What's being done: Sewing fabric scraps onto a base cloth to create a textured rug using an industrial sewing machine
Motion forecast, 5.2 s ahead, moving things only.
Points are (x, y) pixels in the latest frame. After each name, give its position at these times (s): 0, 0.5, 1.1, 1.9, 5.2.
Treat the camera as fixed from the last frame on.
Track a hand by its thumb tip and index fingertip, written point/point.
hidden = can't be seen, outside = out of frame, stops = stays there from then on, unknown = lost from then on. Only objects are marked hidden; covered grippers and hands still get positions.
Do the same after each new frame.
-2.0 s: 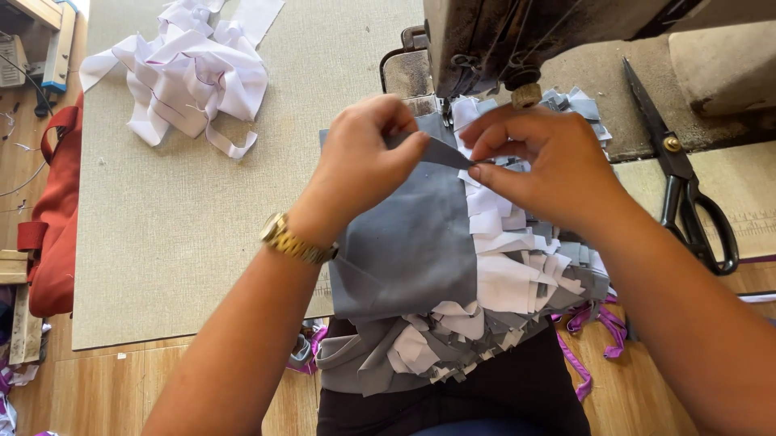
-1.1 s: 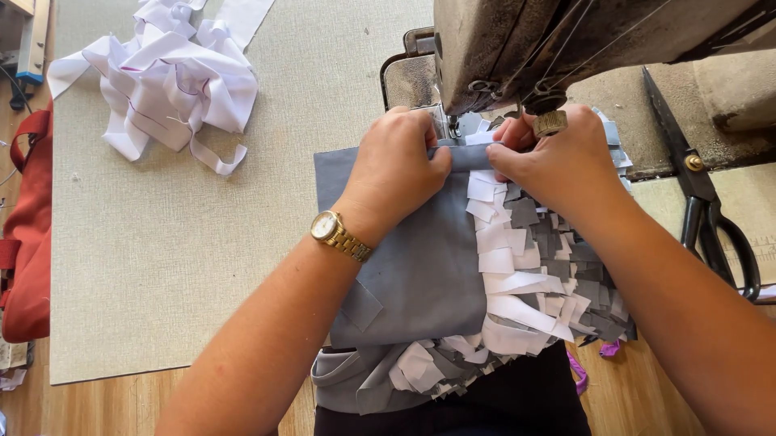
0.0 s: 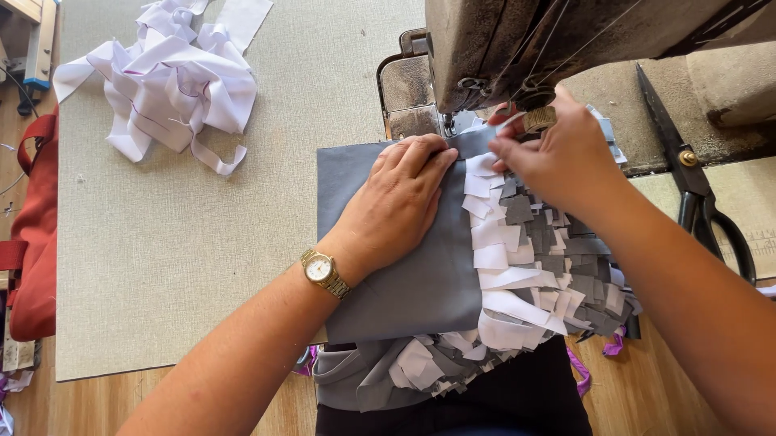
gray fabric strip: (463, 144) (456, 147) (451, 139) (452, 138) (446, 132)
left hand: (441, 185)/(455, 154) (435, 187)/(454, 155) (429, 176)/(447, 145) (424, 181)/(443, 149) (421, 168)/(441, 142)
right hand: (490, 146)/(509, 125) (480, 166)/(465, 141) (477, 147)/(469, 133) (482, 147)/(474, 143) unknown

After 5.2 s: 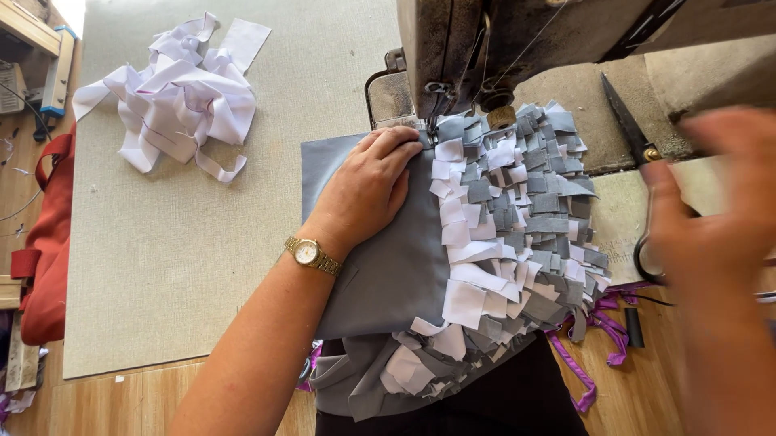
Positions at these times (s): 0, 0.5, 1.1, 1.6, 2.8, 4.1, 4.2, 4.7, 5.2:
large black tailor's scissors: (651, 159) (651, 159) (660, 175) (580, 286) (645, 242) (676, 171) stops
gray fabric strip: (426, 137) (423, 137) (396, 143) (387, 145) (369, 155) (372, 139) (379, 141) (404, 183) (410, 155)
left hand: (404, 171)/(422, 146) (408, 172)/(423, 147) (369, 158)/(371, 149) (360, 150)/(374, 149) (367, 154)/(383, 144) (364, 149)/(369, 159) (371, 150)/(381, 151) (398, 196)/(431, 154) (398, 164)/(400, 135)

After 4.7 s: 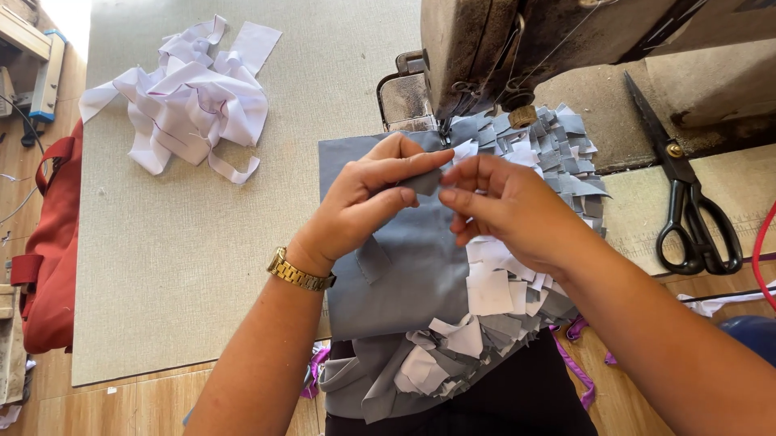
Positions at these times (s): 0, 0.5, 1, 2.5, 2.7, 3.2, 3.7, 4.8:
gray fabric strip: (420, 183) (423, 156) (437, 157) (446, 159) (447, 159) (447, 155) (445, 147) (410, 142)
left hand: (415, 196)/(449, 154) (413, 165)/(416, 135) (410, 164)/(418, 149) (427, 205)/(440, 163) (428, 205)/(436, 164) (427, 202)/(434, 160) (425, 192)/(433, 152) (384, 150)/(381, 143)
right hand: (444, 196)/(444, 179) (456, 149)/(462, 159) (483, 145)/(486, 148) (466, 180)/(456, 161) (467, 179)/(457, 160) (466, 175)/(457, 156) (465, 167)/(454, 148) (666, 246)/(702, 218)

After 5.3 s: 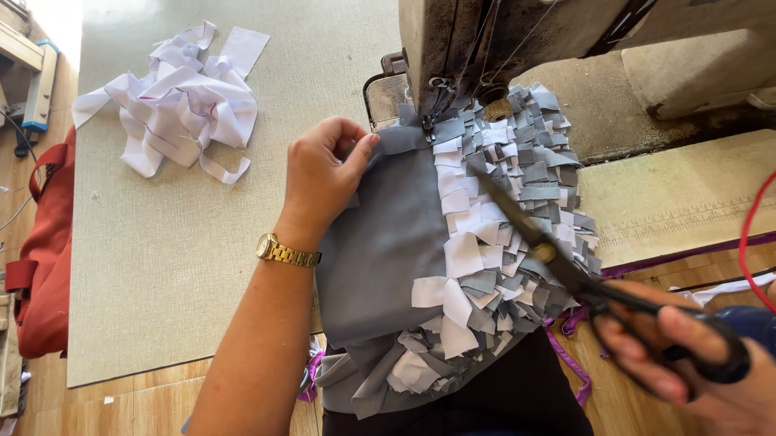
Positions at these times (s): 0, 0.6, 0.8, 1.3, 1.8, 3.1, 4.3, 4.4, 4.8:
large black tailor's scissors: (563, 269) (449, 219) (449, 217) (578, 253) (656, 173) (650, 167) stops
gray fabric strip: (390, 142) (380, 148) (382, 148) (359, 155) (334, 213) hidden hidden hidden hidden
gray fabric strip: hidden hidden hidden hidden hidden hidden (439, 242) (435, 201) (433, 194)
left hand: (372, 140)/(362, 151) (367, 142)/(356, 155) (367, 143)/(357, 156) (360, 133)/(342, 160) (335, 189)/(326, 218) (341, 317)/(335, 299) (431, 246)/(436, 227) (423, 214)/(423, 193) (411, 191)/(396, 149)
right hand: (662, 319)/(589, 315) (502, 244)/(483, 277) (488, 245)/(487, 275) (591, 313)/(600, 303) (636, 232)/(671, 216) (547, 378)/(530, 334) (448, 252)/(444, 252) (449, 209)/(445, 208) (465, 181)/(465, 176)

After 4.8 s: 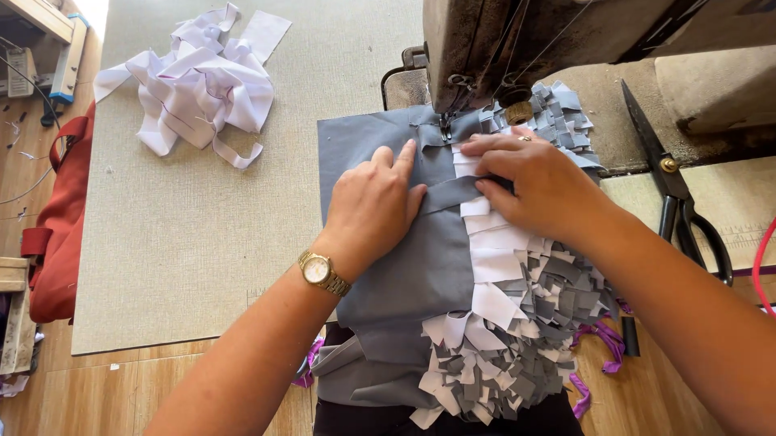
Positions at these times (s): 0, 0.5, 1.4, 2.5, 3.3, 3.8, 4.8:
gray fabric strip: (444, 194) (448, 198) (445, 203) (439, 208) (451, 146) (441, 153) (456, 152)
left hand: (421, 189)/(409, 144) (426, 194)/(401, 141) (455, 229)/(464, 178) (427, 211)/(422, 210) (421, 148)/(415, 153) (410, 159)/(396, 141) (427, 194)/(448, 164)
right hand: (478, 183)/(478, 178) (484, 187)/(484, 181) (478, 213)/(476, 207) (484, 216)/(475, 142) (487, 140)/(492, 136) (485, 149)/(492, 135) (503, 150)/(497, 139)

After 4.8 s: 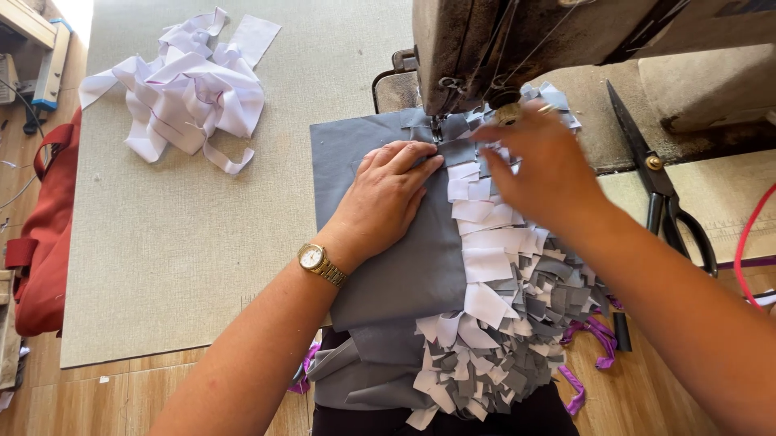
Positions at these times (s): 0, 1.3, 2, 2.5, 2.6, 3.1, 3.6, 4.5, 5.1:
large black tailor's scissors: (657, 182) (657, 182) (657, 182) (650, 200) (638, 221) (463, 266) (445, 230) (658, 190) (659, 175)
gray fabric strip: (445, 153) (438, 149) (398, 145) (395, 148) (398, 145) (398, 141) (389, 144) (372, 122) (373, 124)
left hand: (418, 195)/(437, 165) (413, 181)/(429, 154) (339, 126)/(356, 103) (363, 146)/(359, 141) (367, 149)/(364, 143) (371, 133)/(360, 125) (369, 138)/(357, 129) (375, 152)/(374, 120) (386, 194)/(372, 143)
right hand: (491, 150)/(484, 139) (458, 169)/(443, 146) (616, 192)/(620, 151) (632, 263)/(649, 247) (659, 288)/(643, 264) (543, 293)/(485, 313) (488, 257)/(470, 286) (631, 238)/(669, 236) (418, 229)/(427, 163)

